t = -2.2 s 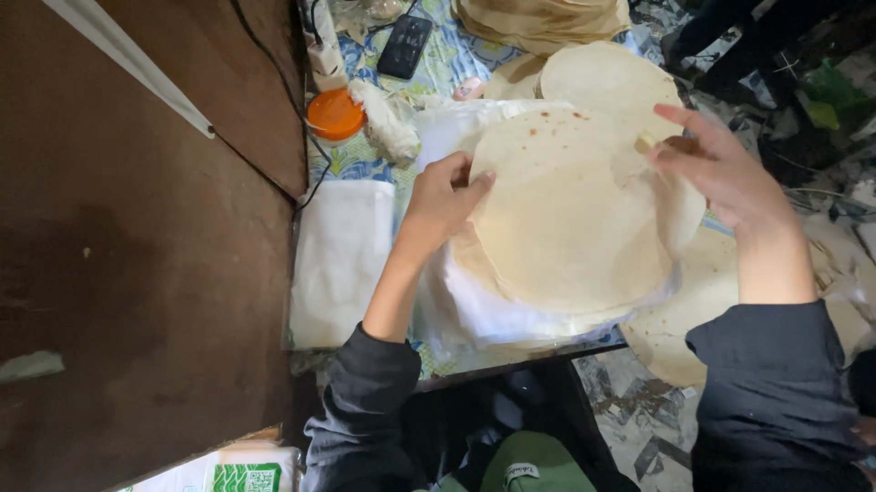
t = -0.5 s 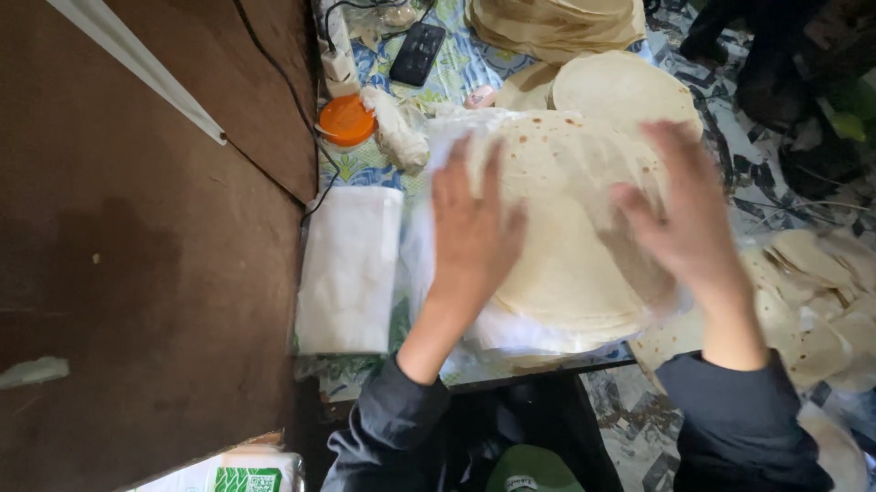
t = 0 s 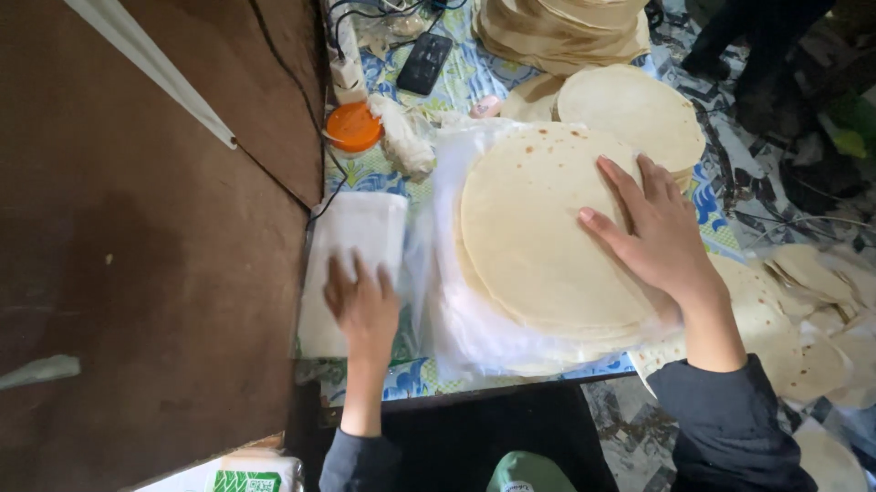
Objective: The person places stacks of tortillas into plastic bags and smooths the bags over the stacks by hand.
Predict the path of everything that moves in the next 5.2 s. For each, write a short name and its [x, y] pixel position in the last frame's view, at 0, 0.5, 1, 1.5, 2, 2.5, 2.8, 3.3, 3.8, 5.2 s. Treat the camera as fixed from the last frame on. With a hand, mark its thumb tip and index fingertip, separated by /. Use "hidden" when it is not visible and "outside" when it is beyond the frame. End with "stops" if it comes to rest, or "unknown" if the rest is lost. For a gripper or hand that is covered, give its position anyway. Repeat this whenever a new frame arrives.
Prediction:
clear plastic sheet: [353, 267] [356, 273] [544, 229] [575, 222] [546, 209] [565, 195] [569, 209] [567, 216] [557, 216] [567, 229]
left hand: [385, 268]/[355, 249] [383, 292]/[377, 287] [466, 282]/[429, 267] [494, 288]/[432, 194] [515, 198]/[460, 158] [492, 175]/[419, 126] [468, 160]/[425, 128] [469, 169]/[413, 134] [484, 241]/[452, 193] [492, 262]/[470, 216]
right hand: [583, 217]/[603, 161] [590, 213]/[604, 164] [583, 293]/[524, 231] [614, 244]/[591, 229] [607, 176]/[646, 119] [673, 179]/[689, 124] [689, 190]/[690, 151] [672, 200]/[655, 178] [659, 232]/[644, 204] [668, 231]/[676, 201]

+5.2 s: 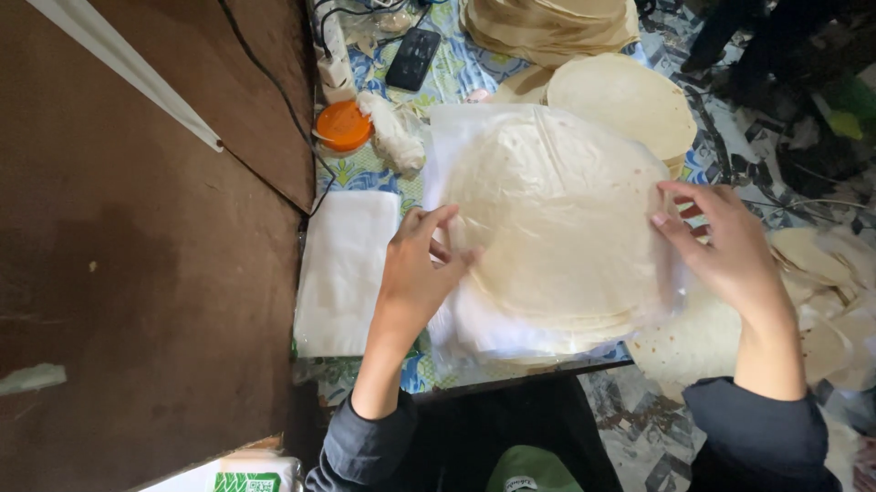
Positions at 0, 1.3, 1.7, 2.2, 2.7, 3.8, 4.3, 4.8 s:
large round tortilla: [698, 328] [698, 328] [698, 328] [698, 328] [707, 320] [714, 318] [707, 321] [710, 331]
left hand: [479, 256]/[456, 211] [486, 176]/[486, 160] [521, 182]/[456, 142] [527, 187]/[511, 168] [528, 187]/[518, 190] stops
right hand: [656, 218]/[664, 188] [605, 158]/[618, 138] [635, 173]/[623, 159] [638, 272]/[657, 247] [712, 270]/[727, 269] [774, 287]/[787, 291] [712, 308]/[722, 311] [688, 318]/[688, 309]

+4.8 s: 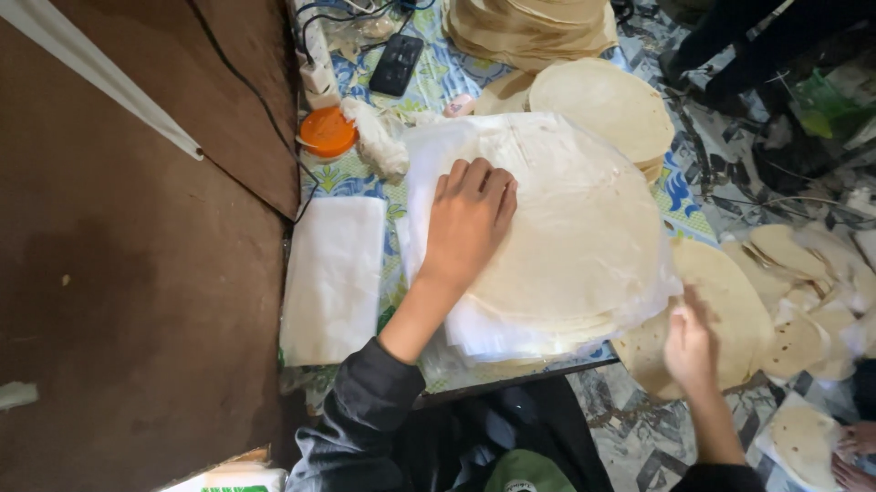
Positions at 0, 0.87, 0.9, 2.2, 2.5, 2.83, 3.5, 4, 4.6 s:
large round tortilla: [695, 321] [624, 357] [617, 360] [550, 208] [551, 210] [542, 212] [549, 210] stops
left hand: [513, 189]/[506, 187] [510, 184]/[504, 182] [510, 184]/[504, 183] [456, 209]/[456, 205] [466, 229]/[438, 206] [438, 274]/[407, 241] [364, 297]/[349, 288] [348, 316]/[323, 307] [338, 307]/[319, 302]
right hand: [676, 311]/[676, 303] [619, 395]/[604, 391] [614, 396]/[599, 393] [664, 185]/[643, 178] [640, 194]/[646, 148] [621, 239]/[635, 186] [570, 263]/[558, 214] [410, 367]/[379, 346] [377, 327]/[366, 295]

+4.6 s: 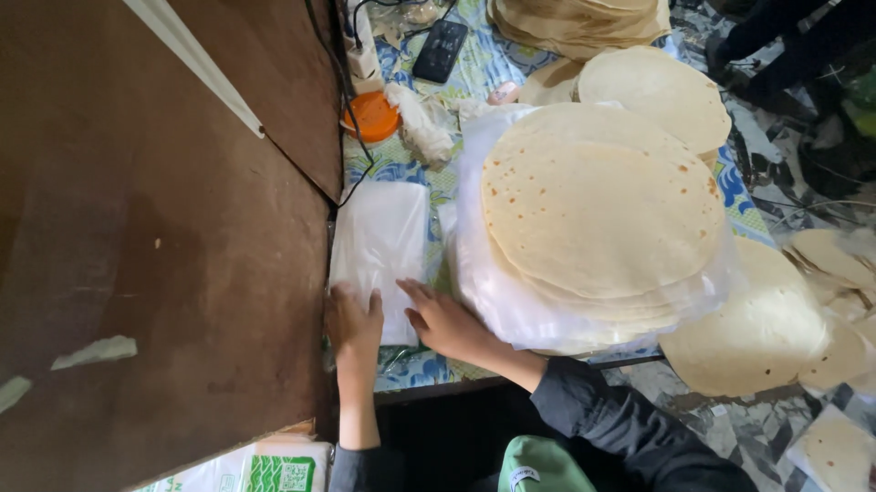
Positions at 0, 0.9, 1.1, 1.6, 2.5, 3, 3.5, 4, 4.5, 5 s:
clear plastic sheet: [379, 260] [392, 259] [403, 262] [438, 278] [535, 268] [603, 226] [613, 227] [617, 195] [626, 205] [634, 204]
left hand: [371, 293]/[353, 286] [368, 291]/[357, 303] [393, 304]/[388, 280] [408, 296]/[393, 268] [422, 279]/[449, 246] [439, 232]/[428, 209] [458, 196]/[440, 193] [498, 166]/[437, 109] [505, 234]/[445, 172] [507, 264]/[459, 211]
right hand: [411, 315]/[401, 282] [414, 285]/[418, 287] [420, 283]/[428, 267] [452, 309]/[435, 281] [500, 292]/[467, 268] [683, 180]/[692, 106] [664, 222]/[637, 132] [708, 168]/[725, 106] [721, 215]/[764, 137] [729, 251]/[761, 161]

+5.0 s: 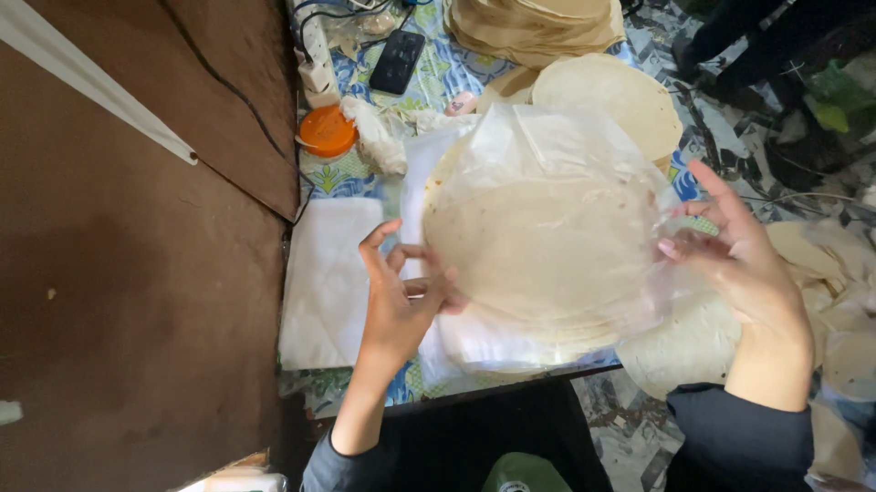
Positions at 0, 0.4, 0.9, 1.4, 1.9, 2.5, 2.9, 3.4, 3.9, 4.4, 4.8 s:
clear plastic sheet: [550, 221] [552, 225] [556, 197] [537, 222] [539, 229] [537, 237] [538, 238] [539, 242] [539, 241] [546, 243] [526, 248]
left hand: [450, 278]/[401, 227] [434, 174]/[432, 143] [456, 181]/[428, 104] [424, 180]/[369, 134] [437, 281]/[398, 224] [446, 265]/[437, 246] [455, 270]/[482, 229] [473, 280]/[449, 218] [462, 291]/[435, 191] [598, 284]/[587, 196] [577, 215]/[560, 175]
right hand: [665, 254]/[690, 166] [641, 263]/[635, 187] [643, 257]/[653, 164] [648, 249]/[655, 165] [653, 268]/[654, 195] [652, 266]/[649, 222] [550, 234]/[548, 179] [583, 256]/[608, 177] [621, 286]/[624, 176] [647, 305]/[658, 205] [605, 347]/[639, 313]

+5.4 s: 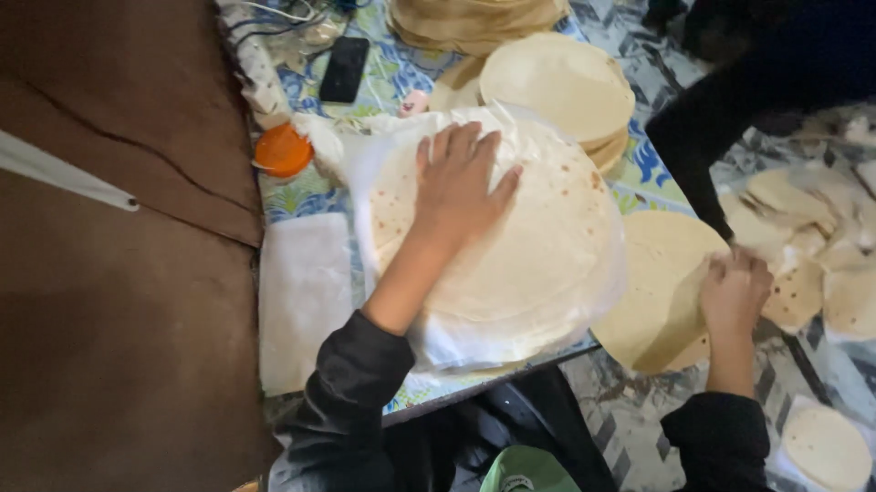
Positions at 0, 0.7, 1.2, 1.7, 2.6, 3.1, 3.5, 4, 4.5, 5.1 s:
large round tortilla: [664, 290] [676, 286] [675, 287] [674, 287] [672, 289] [672, 291] [683, 288] stops
right hand: [714, 263]/[735, 253] [754, 277]/[772, 283] [747, 278]/[756, 280] [750, 278]/[757, 275] [735, 257]/[747, 256] [723, 243]/[729, 237] [668, 219]/[668, 212] [667, 241]/[668, 233] [651, 220]/[652, 208] [648, 224]/[651, 213]

